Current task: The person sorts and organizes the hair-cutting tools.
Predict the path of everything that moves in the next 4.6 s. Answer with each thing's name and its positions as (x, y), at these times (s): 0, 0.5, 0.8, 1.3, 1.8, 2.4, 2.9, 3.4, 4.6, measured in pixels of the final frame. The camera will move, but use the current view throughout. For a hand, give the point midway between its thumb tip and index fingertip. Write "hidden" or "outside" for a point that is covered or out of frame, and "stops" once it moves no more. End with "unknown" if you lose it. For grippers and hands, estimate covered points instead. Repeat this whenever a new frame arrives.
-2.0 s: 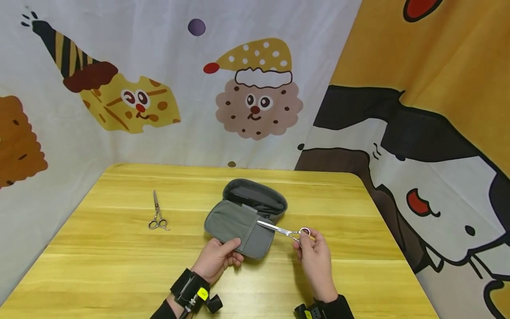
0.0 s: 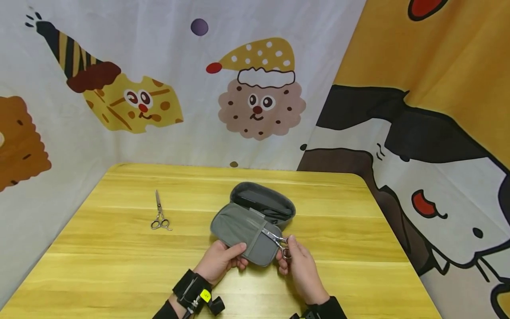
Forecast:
gray zippered tool case: (253, 223) (252, 223) (252, 222) (256, 226) (258, 228) stops
silver thinning shears: (272, 236) (271, 235) (269, 232) (268, 233) (265, 234) (264, 236) stops

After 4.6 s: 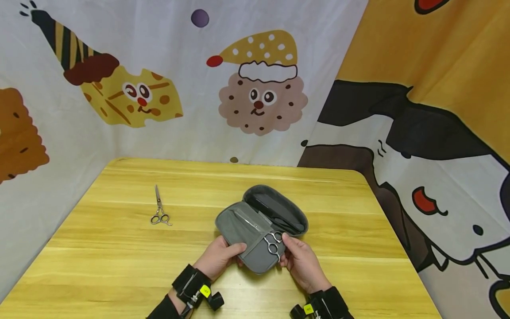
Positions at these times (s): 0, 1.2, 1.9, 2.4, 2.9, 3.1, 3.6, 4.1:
silver hair-cutting scissors: (159, 207) (159, 207) (159, 207) (160, 196) (153, 197) (148, 198) (168, 206) (215, 209)
left hand: (251, 247) (204, 223) (187, 210) (169, 210) (164, 211) (161, 211) (161, 217) (222, 224)

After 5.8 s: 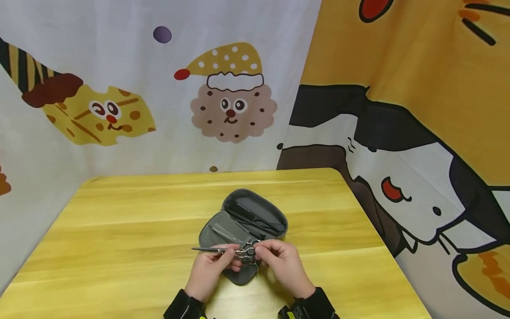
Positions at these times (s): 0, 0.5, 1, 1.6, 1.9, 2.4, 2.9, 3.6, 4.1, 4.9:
gray zippered tool case: (244, 228) (244, 228) (244, 228) (232, 222) (223, 216) (227, 216) (232, 217) (239, 222) (228, 233) (213, 232)
silver thinning shears: (234, 239) (234, 239) (234, 239) (238, 227) (228, 219) (234, 220) (239, 221) (249, 225) (231, 236) (205, 236)
silver hair-cutting scissors: (226, 252) (230, 250) (246, 236) (254, 231) (259, 233) (246, 240) (245, 239) (242, 243) (219, 248) (190, 228)
left hand: (240, 251) (240, 253) (198, 236) (204, 239) (197, 239) (210, 239) (216, 246) (224, 251) (199, 237) (190, 228)
right hand: (257, 251) (258, 251) (268, 242) (276, 236) (282, 236) (265, 243) (268, 244) (272, 238) (274, 239) (252, 252)

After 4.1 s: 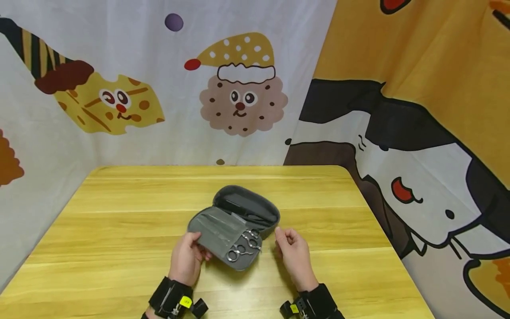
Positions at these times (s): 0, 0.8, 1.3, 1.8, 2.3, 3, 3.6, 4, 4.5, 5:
gray zippered tool case: (234, 227) (220, 225) (233, 227) (228, 225) (227, 224) (231, 222) (230, 223) (230, 222) (227, 222) (245, 230)
silver thinning shears: (238, 230) (213, 230) (223, 235) (212, 225) (218, 226) (219, 220) (217, 218) (215, 218) (213, 219) hidden
silver hair-cutting scissors: (226, 242) (197, 221) (216, 230) (205, 218) (202, 220) (206, 213) (203, 211) (201, 210) (198, 210) hidden
left hand: (205, 230) (197, 221) (227, 232) (216, 224) (218, 236) (214, 229) (204, 223) (201, 224) (196, 224) (230, 228)
right hand: (280, 235) (257, 247) (256, 246) (256, 245) (257, 245) (261, 251) (263, 255) (262, 257) (259, 259) (255, 263)

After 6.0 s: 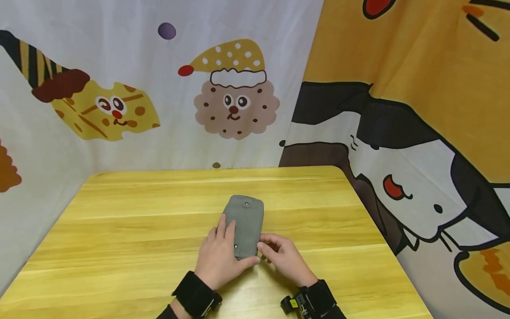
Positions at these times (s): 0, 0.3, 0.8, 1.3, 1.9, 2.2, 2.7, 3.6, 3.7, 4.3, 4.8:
gray zippered tool case: (243, 227) (244, 230) (232, 236) (235, 245) (235, 256) (238, 260) stops
left hand: (246, 240) (239, 247) (222, 246) (221, 254) (222, 260) stops
right hand: (259, 243) (269, 239) (267, 230) (272, 234) (270, 231) (268, 231) (269, 230) (273, 233) stops

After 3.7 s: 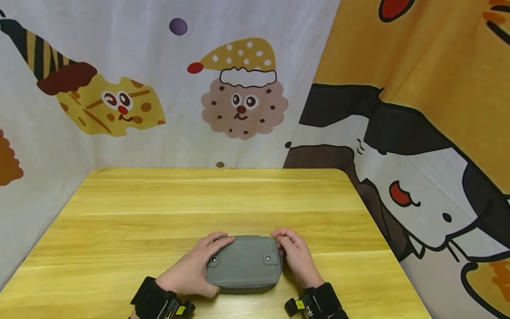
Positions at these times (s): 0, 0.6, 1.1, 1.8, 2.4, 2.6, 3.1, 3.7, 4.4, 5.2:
left hand: (229, 264) (230, 264) (228, 262) (228, 256) (231, 266) (236, 267) (239, 268) (241, 272) (238, 265) (233, 263)
right hand: (278, 238) (276, 237) (275, 238) (278, 236) (278, 237) (279, 240) (275, 243) (280, 246) (288, 260) (270, 252)

